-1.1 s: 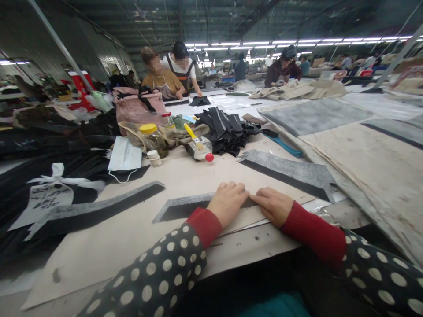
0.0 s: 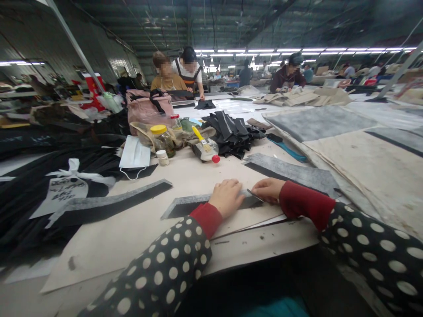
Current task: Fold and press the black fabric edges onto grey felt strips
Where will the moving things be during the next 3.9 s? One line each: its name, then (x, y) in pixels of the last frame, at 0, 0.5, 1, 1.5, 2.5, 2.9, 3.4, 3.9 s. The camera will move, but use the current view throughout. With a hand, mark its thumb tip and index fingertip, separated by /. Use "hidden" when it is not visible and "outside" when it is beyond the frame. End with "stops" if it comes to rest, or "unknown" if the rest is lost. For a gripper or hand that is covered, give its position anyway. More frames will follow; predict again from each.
black strip with folded grey edge: (209, 203) (210, 200) (212, 200) (212, 201) (231, 198) (234, 199) (231, 200) (228, 201)
left hand: (244, 197)/(243, 187) (241, 190)/(244, 189) (239, 191)/(243, 189) (239, 191)/(244, 192) (233, 192)/(240, 191) (233, 193)/(239, 194) (222, 192)/(230, 191) (221, 194)/(230, 196)
right hand: (251, 192)/(252, 196) (254, 191)/(255, 192) (254, 189)/(249, 188) (256, 190)/(249, 193) (256, 191)/(247, 189) (248, 197)/(244, 197) (241, 195)/(239, 193) (236, 198)/(235, 198)

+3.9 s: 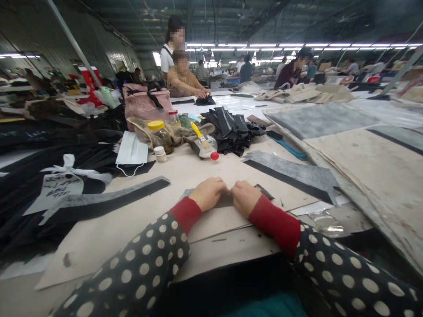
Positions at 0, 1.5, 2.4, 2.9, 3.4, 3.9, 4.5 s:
black strip with folded grey edge: (226, 198) (210, 201) (201, 202) (214, 200) (232, 223) (235, 236) (234, 234)
left hand: (220, 192)/(228, 194) (199, 195)/(207, 195) (187, 195)/(197, 197) (194, 201)/(196, 200) (192, 200)/(197, 184) (208, 193)/(209, 176) (198, 190)/(204, 188)
right hand: (234, 196)/(233, 196) (215, 196)/(213, 199) (204, 198)/(203, 201) (225, 197)/(223, 200) (252, 229)/(241, 220) (210, 192)/(206, 186) (213, 191)/(207, 189)

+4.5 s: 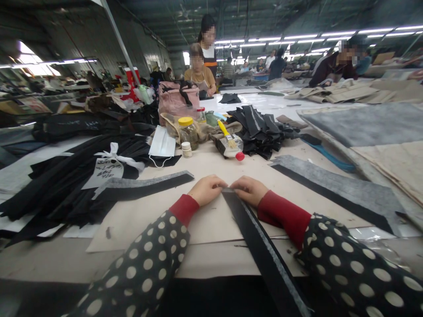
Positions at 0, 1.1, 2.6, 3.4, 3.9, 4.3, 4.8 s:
black strip with folded grey edge: (258, 242) (262, 245) (267, 251) (265, 246) (267, 247) (266, 247) (270, 247)
left hand: (221, 189)/(228, 188) (219, 197)/(227, 196) (233, 196)/(238, 197) (235, 194)/(239, 191) (237, 192)/(239, 194) stops
right hand: (237, 192)/(230, 190) (239, 194)/(231, 195) (246, 193)/(240, 194) (245, 200)/(245, 197) (242, 193)/(243, 199) (239, 196)/(239, 201) (240, 195)/(245, 201)

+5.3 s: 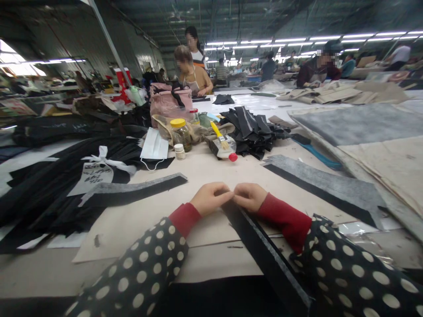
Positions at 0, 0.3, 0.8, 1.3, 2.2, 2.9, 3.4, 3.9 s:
black strip with folded grey edge: (262, 248) (262, 248) (245, 218) (240, 132) hidden hidden hidden hidden
wide grey felt and black fabric strip: (321, 184) (321, 184) (321, 184) (325, 184) (333, 184) (327, 181) (324, 176) (320, 169)
left hand: (232, 193)/(230, 197) (231, 191)/(229, 198) (210, 173)/(209, 179) (188, 160)/(193, 159) (211, 179)/(215, 179) (279, 183)/(276, 181) (276, 183)/(276, 175) (228, 192)/(234, 190)
right hand: (232, 197)/(237, 201) (230, 198)/(236, 202) (236, 203)/(243, 207) (268, 136)/(262, 135) (282, 170)/(277, 174) (282, 179)/(279, 181) unknown

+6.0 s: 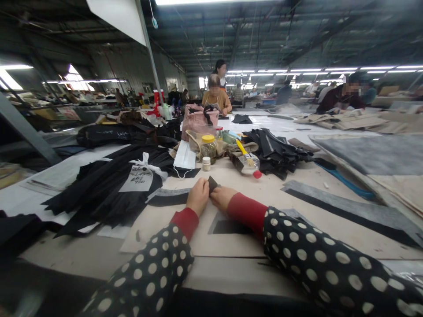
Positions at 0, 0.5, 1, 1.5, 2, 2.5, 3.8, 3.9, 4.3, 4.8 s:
wide grey felt and black fabric strip: (237, 225) (237, 225) (237, 225) (237, 225) hidden hidden (259, 216) stops
narrow black strip with grey backing: (180, 194) (195, 210) (218, 233) (254, 272) (268, 221) (268, 222) (259, 223) stops
right hand: (212, 201)/(213, 200) (205, 201)/(209, 199) (211, 191)/(203, 206) (271, 268)/(269, 271) (303, 215)/(298, 213) (297, 220)/(296, 220) (297, 220)/(298, 223) (296, 220)/(299, 224) (296, 221)/(301, 225) (301, 224)/(296, 224)

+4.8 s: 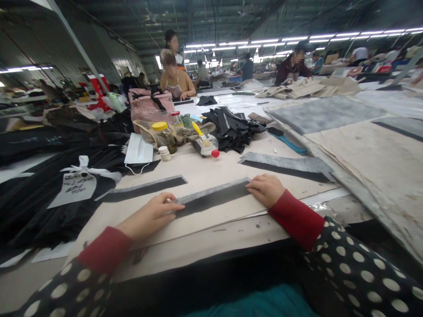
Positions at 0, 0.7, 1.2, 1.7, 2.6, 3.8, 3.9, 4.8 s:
narrow black strip with grey backing: (213, 198) (201, 202) (203, 202) stops
left hand: (175, 215)/(185, 209) (251, 187)/(255, 189) (250, 190)/(259, 189) (249, 188)/(254, 186) (249, 189)/(256, 186) (246, 196)/(255, 195) (245, 192)/(252, 190) (244, 190)/(244, 180)
right hand: (249, 189)/(247, 190) (262, 191)/(256, 191) (259, 180)/(259, 183) (258, 185)/(256, 183) (261, 190)/(256, 189) (260, 195)/(250, 190) (259, 195)/(251, 191) (262, 192)/(251, 190)

